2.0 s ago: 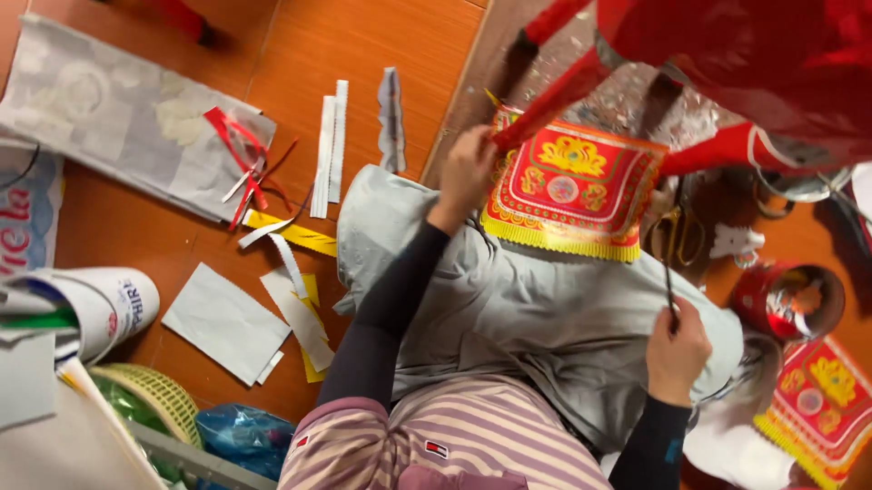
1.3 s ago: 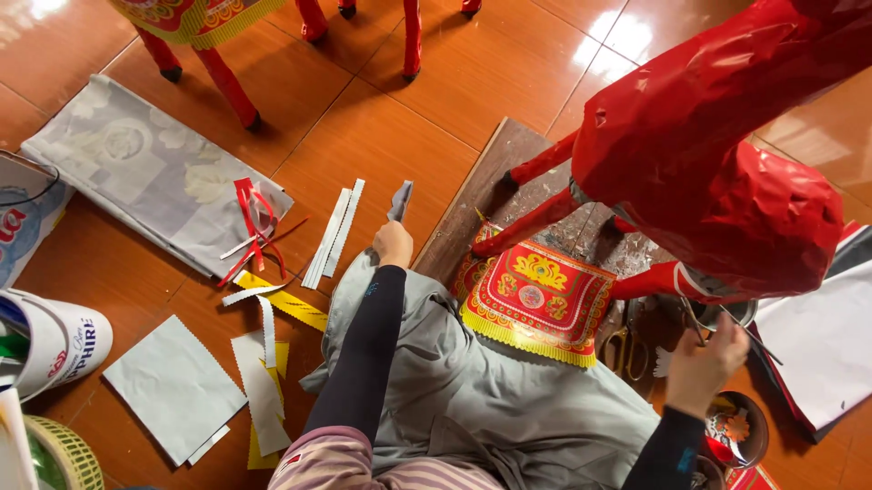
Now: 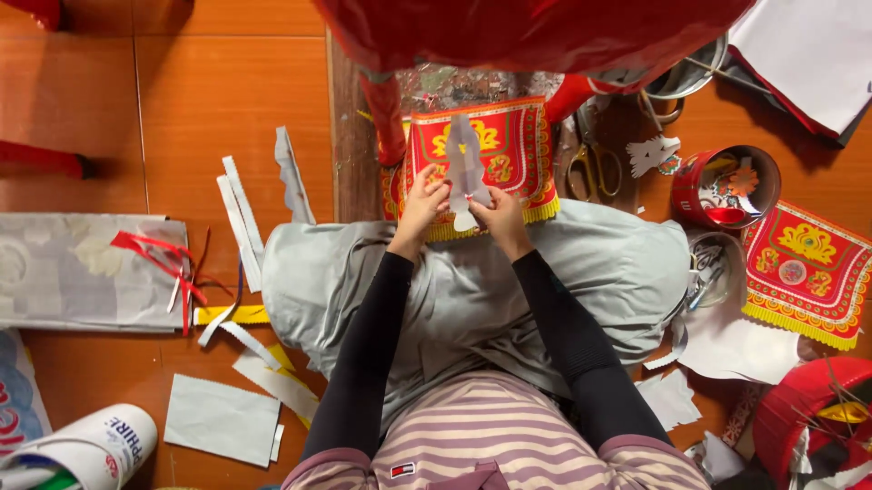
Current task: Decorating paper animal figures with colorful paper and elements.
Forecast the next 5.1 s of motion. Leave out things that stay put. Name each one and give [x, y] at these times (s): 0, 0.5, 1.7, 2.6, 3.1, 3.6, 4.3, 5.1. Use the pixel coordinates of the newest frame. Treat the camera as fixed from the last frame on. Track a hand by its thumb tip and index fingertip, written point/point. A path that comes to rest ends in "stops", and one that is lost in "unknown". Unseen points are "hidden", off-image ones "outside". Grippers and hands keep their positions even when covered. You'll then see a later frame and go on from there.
wooden glue brush: [651, 112] [651, 112] [651, 112] [673, 86] [718, 160] [458, 158] [628, 169] [520, 158]
grey scalloped paper cutout: [465, 169] [478, 176] [483, 201] stops
red paper saddle panel with yellow fringe: [484, 166] [484, 166] [474, 177] [495, 199] stops
left hand: [449, 188]/[442, 166] [478, 176]/[480, 143] [405, 187]/[382, 181] [424, 193]/[417, 179] [409, 172]/[379, 147] [422, 179]/[411, 154] stops
right hand: [469, 201]/[471, 199] [473, 206]/[479, 197] [457, 257]/[459, 245] [663, 107]/[668, 102] [706, 208]/[695, 197] [511, 198]/[506, 188] [614, 202]/[609, 188] [493, 198]/[501, 194]

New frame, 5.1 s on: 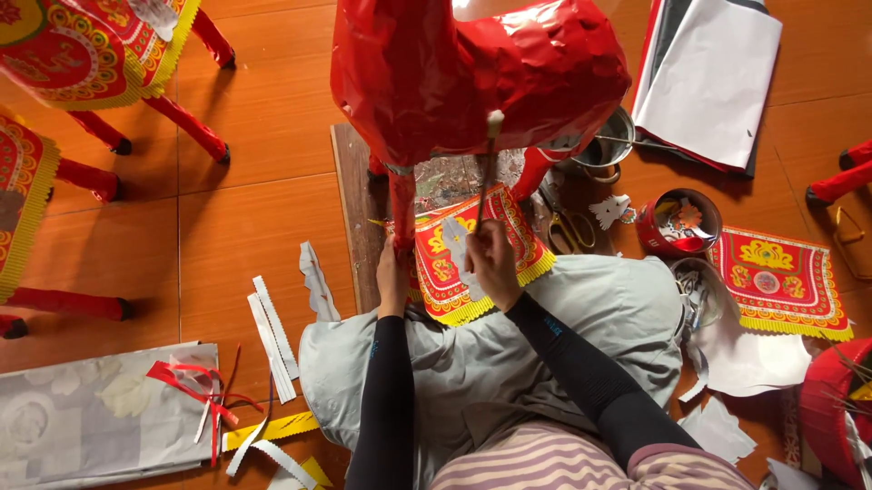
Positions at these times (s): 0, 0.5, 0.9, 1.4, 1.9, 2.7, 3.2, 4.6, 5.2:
wooden glue brush: [486, 174] [490, 167] [598, 135] [596, 161] [578, 154] stops
grey scalloped paper cutout: [458, 250] [458, 250] [458, 250] [458, 250] [458, 250] [428, 237] [462, 232] [498, 154] [493, 160]
red paper saddle panel with yellow fringe: [470, 256] [470, 256] [470, 256] [470, 256] [470, 256] [444, 233] [467, 230] [525, 140] [538, 132]
left hand: [406, 250]/[393, 231] [407, 246]/[392, 228] [404, 247]/[392, 225] [404, 247]/[383, 229] [390, 238]/[383, 235] [397, 230]/[396, 221] [382, 236]/[378, 227] [408, 153]/[395, 153] [530, 69]/[496, 38]
right hand: [470, 235]/[476, 231] [506, 213]/[502, 212] [588, 196]/[577, 199] [600, 179]/[596, 170] [567, 213]/[561, 210] [500, 235]/[499, 224] [533, 185]/[530, 176] [598, 98]/[595, 105] [598, 92]/[598, 94]

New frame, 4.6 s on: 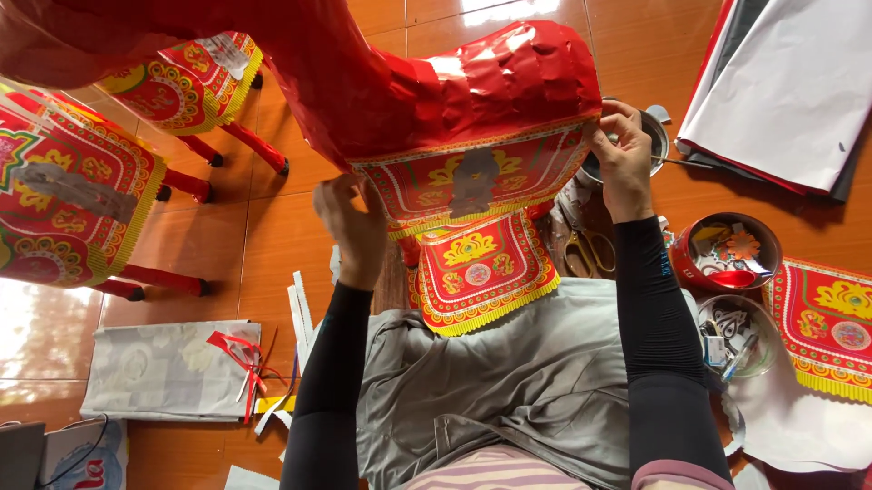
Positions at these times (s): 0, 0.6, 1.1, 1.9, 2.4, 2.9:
red paper saddle panel with yellow fringe: [477, 174] [495, 159] [496, 158] [496, 158] [488, 166] [445, 191]
left hand: [370, 181]/[352, 181] [502, 94]/[469, 62] [499, 93]/[470, 64] [497, 89]/[471, 66] [493, 89]/[468, 67] [442, 90]/[443, 48]
right hand: [584, 125]/[584, 132] [583, 118]/[591, 119] [586, 109]/[587, 109] [578, 107]/[602, 106] [542, 143]/[556, 114] [558, 226]/[554, 219]

